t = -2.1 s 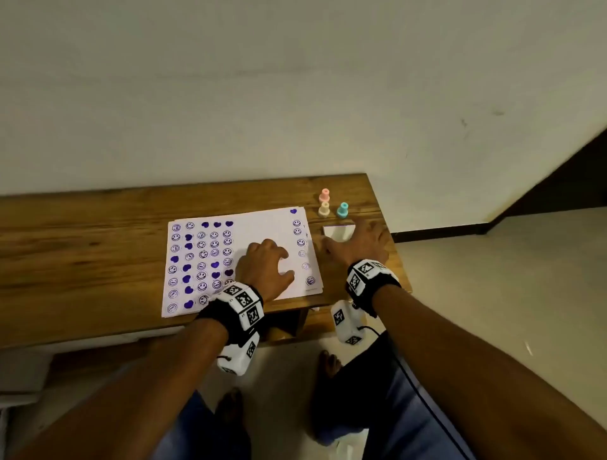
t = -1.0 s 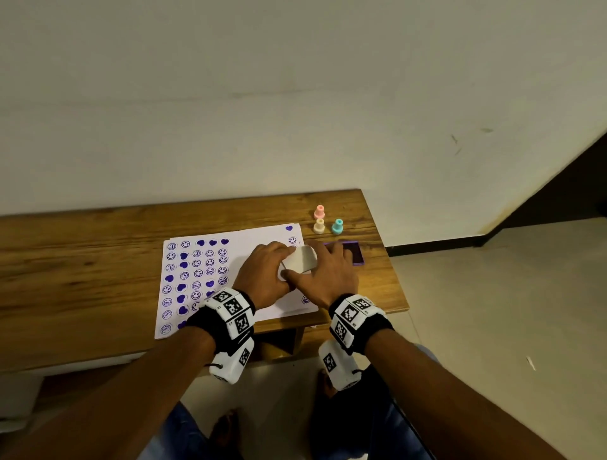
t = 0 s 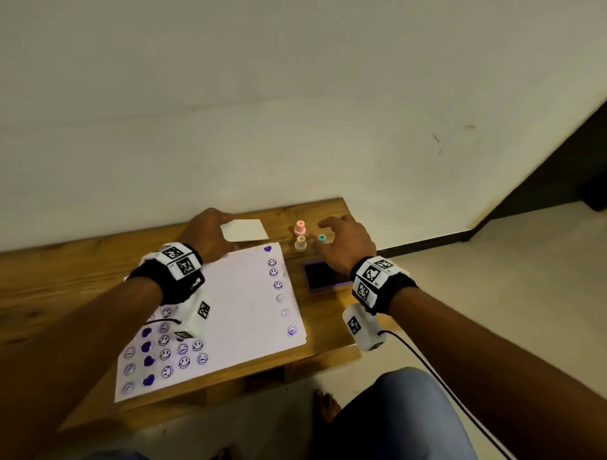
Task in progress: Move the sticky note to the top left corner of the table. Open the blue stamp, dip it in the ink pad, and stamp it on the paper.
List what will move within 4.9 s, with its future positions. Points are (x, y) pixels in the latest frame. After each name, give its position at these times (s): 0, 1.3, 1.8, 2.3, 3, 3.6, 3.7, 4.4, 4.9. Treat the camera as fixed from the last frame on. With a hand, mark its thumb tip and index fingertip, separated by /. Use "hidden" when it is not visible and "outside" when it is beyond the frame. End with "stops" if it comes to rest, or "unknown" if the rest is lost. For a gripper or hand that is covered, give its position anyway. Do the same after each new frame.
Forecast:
blue stamp: (322, 239) (309, 247) (306, 280) (330, 285) (323, 285) (326, 284) (326, 282) (349, 277) (344, 275)
left hand: (239, 247)/(231, 218) (279, 269)/(276, 245) (311, 293)/(308, 269) (335, 294)/(328, 275) (326, 292)/(320, 277) (330, 292)/(322, 276) (328, 290)/(321, 276) (331, 314)/(329, 295) (332, 307)/(318, 284)
right hand: (312, 239)/(320, 223) (310, 245)/(312, 242) (315, 277)/(312, 279) (336, 278)/(333, 284) (331, 274)/(325, 278) (335, 277)/(326, 280) (337, 275)/(329, 279) (349, 273)/(353, 268) (341, 274)/(347, 267)

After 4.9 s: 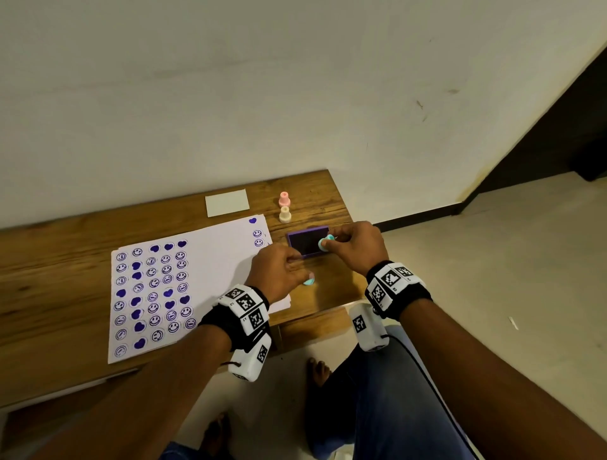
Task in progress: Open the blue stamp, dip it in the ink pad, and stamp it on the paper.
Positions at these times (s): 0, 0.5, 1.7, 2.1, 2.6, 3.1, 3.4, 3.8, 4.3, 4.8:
blue stamp: (326, 243) (312, 236) (305, 240) (311, 226) (272, 264) (253, 272) (252, 277) (250, 277) (240, 265) (202, 238)
left hand: (313, 271)/(300, 252) (298, 260)/(290, 224) (301, 262)/(291, 238) (263, 253)/(251, 234) (207, 284)/(201, 265) (192, 296)/(186, 279) (192, 294)/(185, 276) (188, 290)/(181, 271) (179, 288)/(173, 264) (180, 275)/(171, 244)
right hand: (322, 240)/(329, 234) (307, 234)/(312, 232) (301, 242)/(311, 237) (306, 228)/(316, 228) (273, 273)/(257, 263) (254, 276)/(242, 264) (253, 278)/(244, 268) (253, 284)/(243, 267) (247, 262)/(244, 263) (196, 231)/(209, 237)

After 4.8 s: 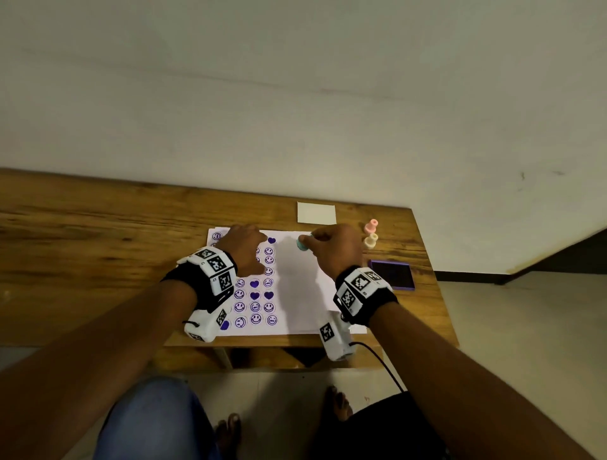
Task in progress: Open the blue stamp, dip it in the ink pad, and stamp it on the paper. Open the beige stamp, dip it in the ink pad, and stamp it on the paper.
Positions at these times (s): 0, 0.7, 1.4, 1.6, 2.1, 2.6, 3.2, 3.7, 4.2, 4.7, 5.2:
blue stamp: (303, 243) (286, 235) (284, 239) (283, 240) (285, 242) (296, 224) (338, 236) (365, 246) (397, 258) (414, 294) (416, 298)
left hand: (270, 271)/(264, 238) (270, 275)/(268, 243) (270, 274)/(266, 241) (268, 273)/(267, 242) (270, 274)/(266, 243) (269, 274)/(266, 243) (273, 270)/(268, 238) (269, 272)/(270, 238) (296, 269)/(289, 257) (389, 311)/(387, 291) (394, 319)/(395, 301)
right hand: (302, 235)/(309, 243) (281, 228)/(290, 234) (279, 233)/(289, 236) (278, 235)/(291, 234) (273, 235)/(292, 229) (294, 218)/(302, 229) (338, 230)/(342, 236) (366, 237)/(370, 250) (403, 248)/(409, 262) (419, 286)/(421, 289) (422, 293)/(424, 294)

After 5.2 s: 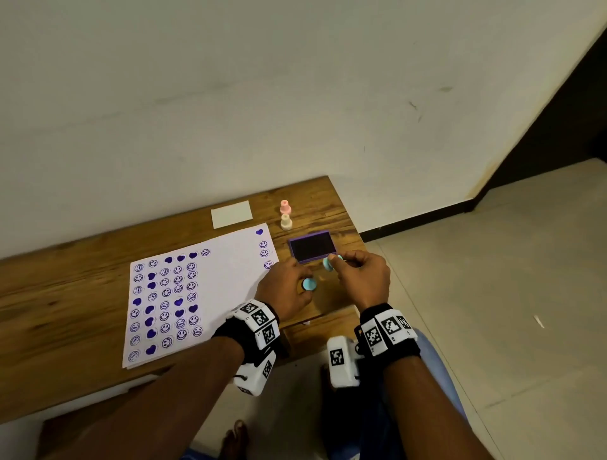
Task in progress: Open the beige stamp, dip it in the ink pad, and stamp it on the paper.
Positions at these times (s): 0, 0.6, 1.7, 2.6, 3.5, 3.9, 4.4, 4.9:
blue stamp: (329, 263) (305, 277) (307, 280) (315, 273) (313, 278) stops
blue stamp cap: (309, 284) (297, 285) (302, 281) hidden hidden hidden hidden hidden
beige stamp: (285, 222) (285, 222) (285, 222) (285, 222) (285, 222) (287, 222) (288, 230) (297, 233)
left hand: (314, 289)/(315, 272) (302, 295)/(299, 272) (310, 288)/(307, 268) (296, 287)/(290, 270) (270, 266)/(266, 246) (272, 265)/(267, 247) (290, 241)/(286, 220) (298, 242)/(292, 225)
right hand: (330, 256)/(335, 255) (308, 270)/(309, 267) (312, 271)/(311, 271) (307, 271)/(317, 267) (278, 221)/(282, 211) (283, 223)/(281, 216) (293, 223)/(290, 221) (304, 227)/(301, 229)

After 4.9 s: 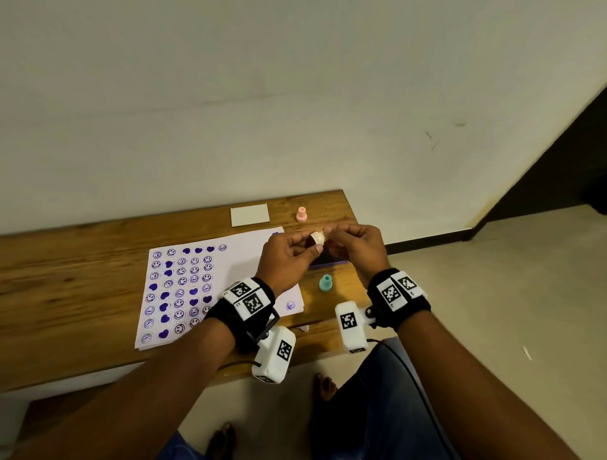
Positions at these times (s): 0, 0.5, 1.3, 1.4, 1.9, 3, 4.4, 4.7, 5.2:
beige stamp: (319, 237) (321, 242) (342, 248) (342, 249) (344, 242) (348, 240) (341, 241) (331, 247) (325, 251)
beige stamp cap: hidden hidden (297, 249) (292, 241) (301, 232) stops
left hand: (320, 246)/(315, 229) (327, 249)/(318, 235) (300, 255)/(302, 238) (295, 250)/(297, 234) (304, 239)/(304, 227) (311, 270)/(310, 241) (316, 271)/(310, 249) (312, 271)/(308, 245) (314, 270)/(307, 243)
right hand: (327, 233)/(324, 234) (331, 240)/(327, 242) (344, 244)/(348, 241) (343, 246)/(349, 244) (344, 238)/(349, 238) (349, 238)/(345, 238) (338, 239)/(343, 235) (328, 242)/(333, 239) (323, 247)/(327, 244)

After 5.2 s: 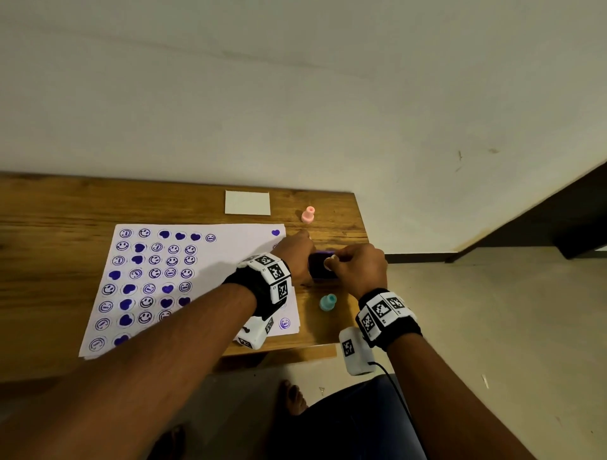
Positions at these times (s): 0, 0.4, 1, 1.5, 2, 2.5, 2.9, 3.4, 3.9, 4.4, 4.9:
beige stamp: (330, 263) (328, 264) (329, 262) (376, 250) (299, 252) (222, 242) (228, 230) (224, 232) stops
left hand: (315, 282)/(311, 249) (313, 285)/(309, 252) (317, 285)/(312, 259) (289, 267)/(281, 237) (208, 277)/(203, 255) (192, 270)/(185, 242) (212, 275)/(198, 242) (209, 277)/(195, 242) (209, 278)/(196, 238) stops
right hand: (329, 258)/(333, 255) (325, 261)/(333, 260) (325, 257)/(335, 259) (380, 259)/(357, 246) (299, 261)/(280, 251) (221, 236)/(226, 246) (223, 227)/(234, 236) (221, 225)/(232, 233) (218, 226)/(229, 232) (216, 231)/(230, 231) (210, 230)/(232, 226)

